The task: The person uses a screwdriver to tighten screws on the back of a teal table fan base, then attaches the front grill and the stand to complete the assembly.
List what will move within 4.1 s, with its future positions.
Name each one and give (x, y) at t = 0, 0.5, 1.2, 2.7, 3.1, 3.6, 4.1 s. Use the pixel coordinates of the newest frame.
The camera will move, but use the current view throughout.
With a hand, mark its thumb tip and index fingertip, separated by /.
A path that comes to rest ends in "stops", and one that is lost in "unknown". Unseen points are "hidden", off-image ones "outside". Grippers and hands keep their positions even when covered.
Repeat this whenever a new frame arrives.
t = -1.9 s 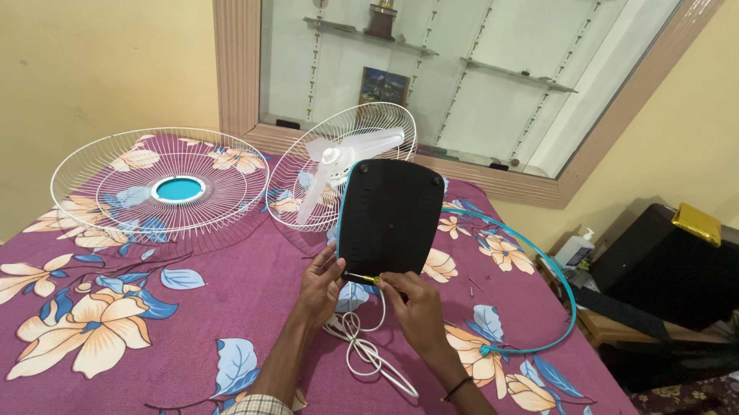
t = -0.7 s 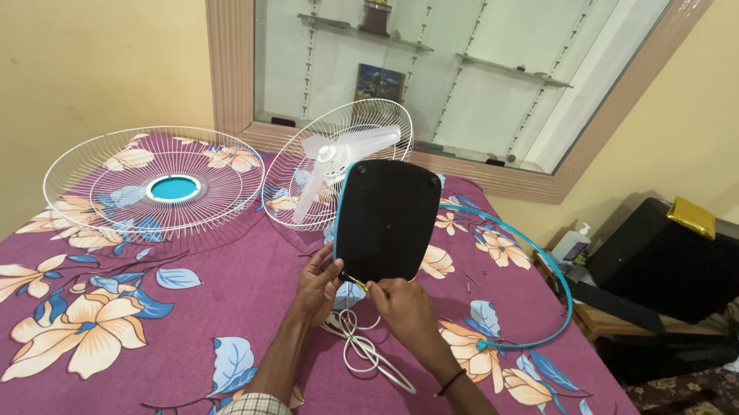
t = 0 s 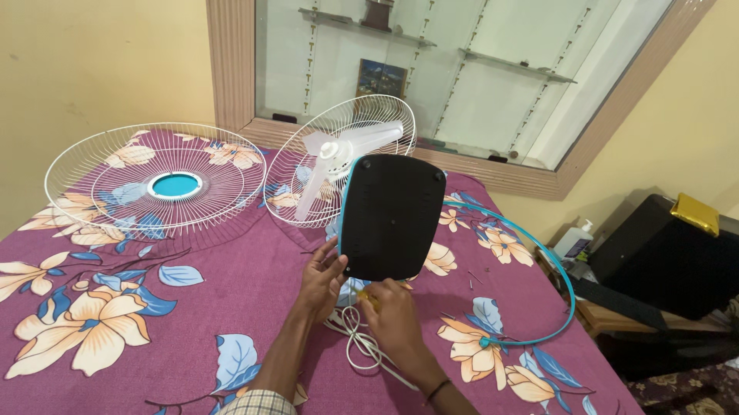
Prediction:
yellow-handled screwdriver: (365, 296) (376, 289) (364, 280) (364, 282) (369, 289) (371, 288) (366, 284)
right hand: (361, 299)/(367, 290) (372, 294)/(375, 283) (371, 292)/(369, 284) (373, 278)/(370, 294) (375, 282)/(368, 288) (373, 294)/(371, 283) (367, 293)/(365, 282)

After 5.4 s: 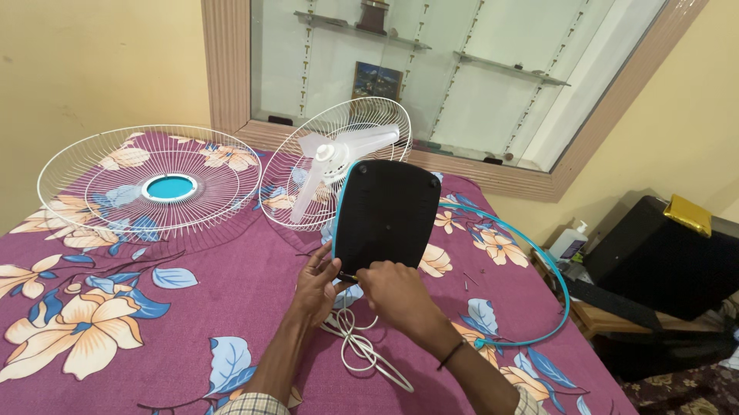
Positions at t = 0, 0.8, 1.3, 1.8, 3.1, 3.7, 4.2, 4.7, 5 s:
yellow-handled screwdriver: (356, 278) (361, 289) (363, 281) (370, 274) (365, 272) (364, 274) (356, 268) stops
right hand: (363, 285)/(366, 286) (367, 284)/(361, 283) (364, 288)/(359, 276) (369, 283)/(371, 265) (371, 279)/(371, 268) (368, 278)/(368, 270) (358, 271)/(363, 262) (354, 275)/(361, 275) (357, 268)/(363, 281)

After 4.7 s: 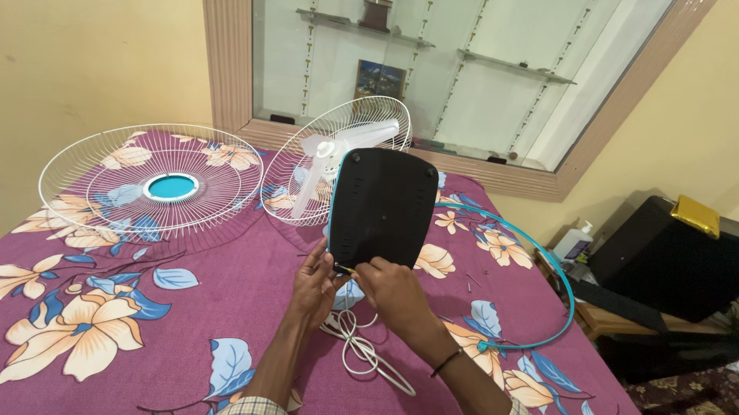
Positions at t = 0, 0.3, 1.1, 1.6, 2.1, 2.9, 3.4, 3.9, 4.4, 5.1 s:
yellow-handled screwdriver: (352, 272) (352, 275) (367, 280) (361, 279) (355, 277) (368, 278) (368, 279) (357, 273) (357, 280) (366, 282)
right hand: (353, 277)/(360, 277) (356, 269)/(362, 283) (369, 289)/(368, 272) (364, 288)/(363, 272) (356, 284)/(359, 283) (378, 280)/(376, 281) (371, 287)/(368, 273) (368, 288)/(362, 272) (365, 279)/(367, 288) (370, 292)/(369, 276)

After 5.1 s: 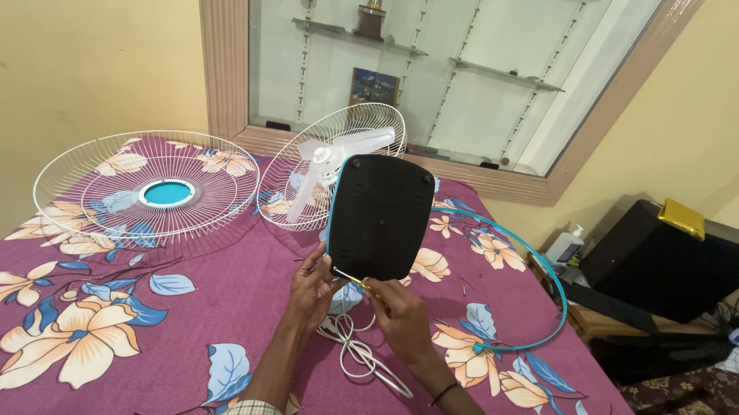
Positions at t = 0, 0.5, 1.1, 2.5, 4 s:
left hand: (327, 258)/(329, 242) (327, 258)/(329, 242) (328, 257)/(329, 242) (325, 256)/(327, 242) (329, 255)/(342, 254)

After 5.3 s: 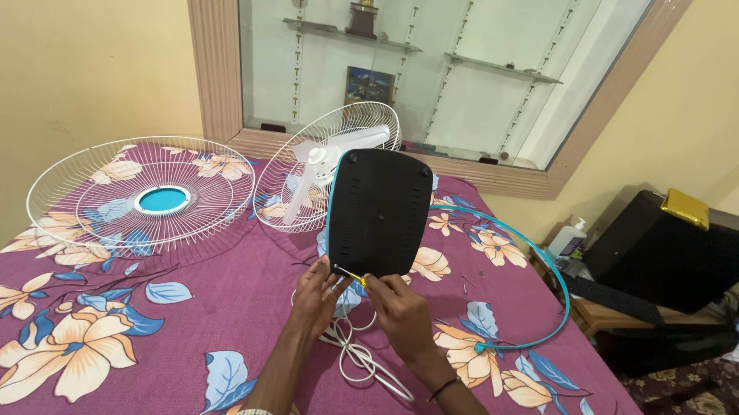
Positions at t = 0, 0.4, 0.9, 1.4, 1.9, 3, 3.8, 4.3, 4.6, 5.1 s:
teal table fan with black-bottomed base: (374, 201) (375, 201) (375, 201) (376, 203) (376, 203) (374, 211) (377, 240) (369, 236) stops
yellow-handled screwdriver: (361, 280) (355, 279) (355, 283) (370, 285) (361, 281) (380, 289) (389, 298) (398, 304) (421, 308) (479, 298)
left hand: (325, 257)/(339, 258) (325, 257)/(338, 256) (324, 257)/(338, 257) (326, 258)/(338, 260) (326, 258)/(339, 259) (324, 263)/(339, 259) (326, 272)/(336, 275) (308, 265)/(322, 270) (305, 258)/(310, 253) (364, 263)/(364, 254)
right hand: (367, 293)/(367, 277) (366, 294)/(363, 276) (365, 282)/(365, 297) (371, 295)/(369, 279) (367, 294)/(364, 278) (388, 291)/(379, 301) (388, 297)/(379, 297) (392, 303)/(386, 303) (407, 309)/(405, 310) (456, 300)/(455, 298)

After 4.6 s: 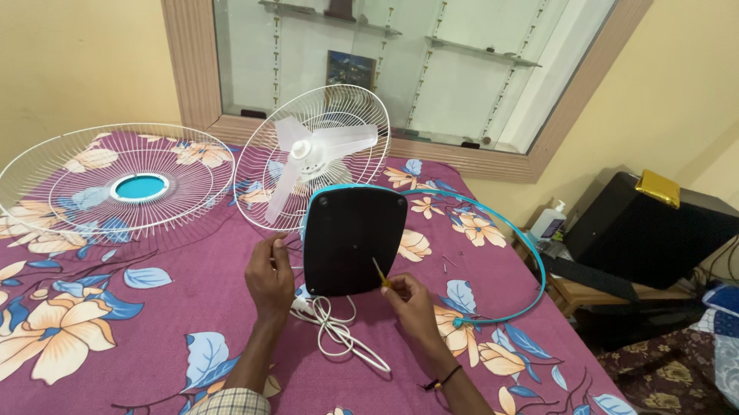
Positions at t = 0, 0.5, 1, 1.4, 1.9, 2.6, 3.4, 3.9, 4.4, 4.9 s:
yellow-handled screwdriver: (383, 279) (454, 266) (464, 258) (472, 240) (467, 243) (465, 250) stops
left hand: (280, 241)/(286, 236) (338, 243)/(338, 234) (422, 250)/(423, 244) (417, 265)/(422, 255) (414, 273)/(428, 263) (423, 280)/(432, 269) (429, 318)/(428, 314) (435, 271)/(437, 267) (422, 265)/(422, 254) (424, 268)/(420, 260)
right hand: (383, 288)/(381, 289) (432, 279)/(431, 277) (419, 289)/(426, 287) (434, 274)/(442, 271) (438, 274)/(442, 275) (509, 282)/(507, 281) (482, 281)/(479, 280) (504, 277)/(502, 273) (437, 272)/(433, 262) (434, 274)/(427, 269)

